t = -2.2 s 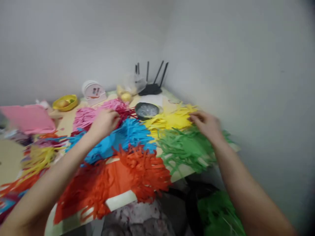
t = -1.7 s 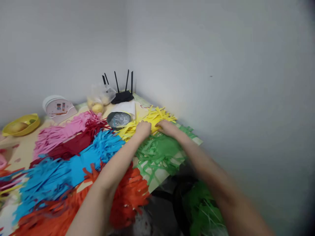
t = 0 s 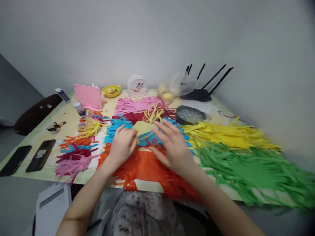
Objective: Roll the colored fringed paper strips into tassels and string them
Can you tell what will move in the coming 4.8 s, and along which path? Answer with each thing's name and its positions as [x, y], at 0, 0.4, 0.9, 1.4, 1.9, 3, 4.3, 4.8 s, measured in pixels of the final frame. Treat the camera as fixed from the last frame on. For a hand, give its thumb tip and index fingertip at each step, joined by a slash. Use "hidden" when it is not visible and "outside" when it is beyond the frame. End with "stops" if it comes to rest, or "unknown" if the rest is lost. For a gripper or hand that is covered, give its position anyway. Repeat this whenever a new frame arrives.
yellow fringed paper strip: [144, 126] [136, 145] [145, 150] [146, 151] [146, 146] [145, 148] [146, 147] [144, 150]
left hand: [135, 137]/[137, 137] [123, 149]/[130, 145] [123, 148]/[134, 145] [138, 155]/[139, 153] [136, 148]/[132, 147] [138, 148]/[131, 151] [135, 148]/[134, 148] [132, 149]/[134, 151]
right hand: [156, 144]/[152, 129] [148, 147]/[141, 143] [160, 147]/[152, 146] [159, 148]/[152, 156] [154, 149]/[147, 136] [154, 147]/[160, 151] [155, 147]/[155, 148] [157, 151]/[154, 154]

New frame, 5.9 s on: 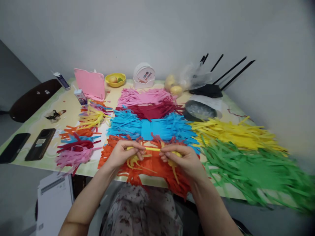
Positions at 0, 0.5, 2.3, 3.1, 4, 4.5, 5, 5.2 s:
yellow fringed paper strip: [153, 149] [152, 157] [141, 126] [140, 143] [140, 156] [141, 156] [141, 157] [142, 159]
small clear plastic tassel cap: hidden hidden hidden [148, 136] [148, 143] [149, 144] stops
left hand: [142, 149]/[145, 151] [145, 157]/[150, 157] [137, 119]/[136, 119] [143, 133]/[143, 134] [144, 144]/[144, 145] [147, 146]/[146, 145] [148, 148]/[148, 148] [148, 148]/[146, 148]
right hand: [163, 153]/[160, 152] [164, 159]/[156, 164] [189, 101]/[191, 98] [148, 135]/[148, 134] [149, 141]/[148, 145] [149, 142]/[150, 145] [149, 144]/[150, 148] [150, 146]/[150, 148]

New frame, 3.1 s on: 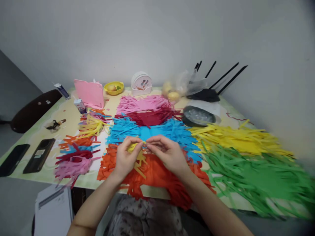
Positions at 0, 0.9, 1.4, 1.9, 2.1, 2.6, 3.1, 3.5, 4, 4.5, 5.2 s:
yellow fringed paper strip: [138, 153] [140, 166] [141, 167] [141, 167] [142, 169] [141, 169] [140, 163] [84, 171] [40, 178] [39, 179] [79, 208]
small clear plastic tassel cap: [146, 146] [147, 154] [148, 155] [147, 155] [148, 157] [148, 156] hidden hidden hidden hidden hidden
left hand: [142, 143]/[142, 144] [143, 155]/[143, 155] [146, 157]/[145, 156] [147, 159]/[147, 159] [147, 159]/[145, 159] [147, 159]/[149, 157] [142, 158]/[142, 157] [64, 167]/[66, 164] [66, 170]/[71, 168] [28, 191]/[35, 183] [70, 226]/[71, 207]
right hand: [146, 146]/[146, 143] [147, 152]/[147, 156] [148, 152]/[148, 156] [147, 155]/[149, 158] [148, 157]/[149, 158] [150, 156]/[150, 159] [152, 153]/[152, 156] [147, 166]/[145, 158] [131, 177]/[130, 170] [109, 192]/[108, 189] [83, 212]/[78, 216]

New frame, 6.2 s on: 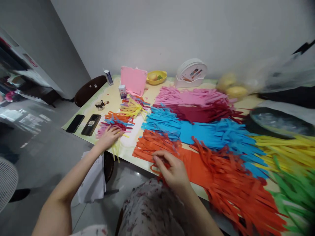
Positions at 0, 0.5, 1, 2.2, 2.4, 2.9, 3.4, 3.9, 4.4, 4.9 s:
yellow fringed paper strip: [116, 146] [115, 137] stops
green fringed paper strip: hidden hidden outside outside outside outside [238, 93] [199, 132] [205, 132] [216, 134]
left hand: [118, 137]/[124, 133] [126, 128]/[129, 123] outside outside outside outside [217, 90]/[211, 90] [188, 130]/[191, 132] [187, 130]/[194, 129] [185, 130]/[202, 120]
right hand: [156, 157]/[153, 158] [198, 177]/[192, 175] outside outside outside outside outside [204, 135]/[199, 126] [226, 138]/[214, 130] [253, 143]/[228, 129]

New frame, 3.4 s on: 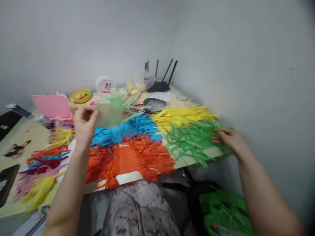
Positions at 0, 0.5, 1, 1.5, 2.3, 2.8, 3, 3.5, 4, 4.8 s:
green fringed paper strip: [113, 108] [106, 142] [110, 140] [113, 139] [115, 138] [119, 142] [116, 142] [115, 146] [125, 148] [118, 148]
left hand: [98, 112]/[94, 113] [100, 144]/[105, 144] [101, 144]/[105, 141] [97, 146]/[104, 132] [100, 143]/[106, 128] [105, 144]/[110, 139] [103, 147]/[104, 148] [100, 153]/[103, 155] [113, 156]/[108, 159] [110, 150]/[108, 155]
right hand: [212, 129]/[208, 128] [109, 143]/[103, 138] [122, 138]/[115, 136] [130, 135]/[118, 132] [128, 131]/[121, 129] [131, 136]/[124, 137] [129, 139]/[124, 143] [138, 142]/[124, 150] [133, 154]/[121, 137] [127, 148]/[131, 152]

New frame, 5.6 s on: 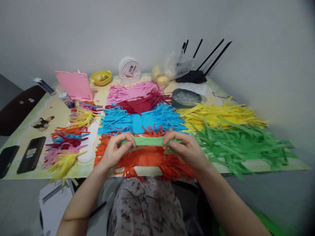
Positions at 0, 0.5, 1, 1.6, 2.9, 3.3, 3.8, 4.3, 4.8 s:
green fringed paper strip: [149, 141] [151, 144] [150, 143] [148, 145] [141, 145] [143, 140] [130, 118] [131, 125] [132, 129]
left hand: [134, 143]/[133, 149] [141, 146]/[139, 146] [136, 145]/[139, 146] [138, 145]/[136, 148] [138, 150]/[144, 150] [136, 132]/[142, 131] [116, 113]/[118, 112] [125, 117]/[124, 119] [133, 122]/[134, 123]
right hand: [165, 143]/[164, 146] [162, 143]/[163, 144] [163, 145]/[159, 146] [160, 145]/[159, 146] [146, 152]/[145, 155] [138, 136]/[134, 138] [168, 92]/[165, 94] [173, 99]/[175, 97] [153, 114]/[151, 114]

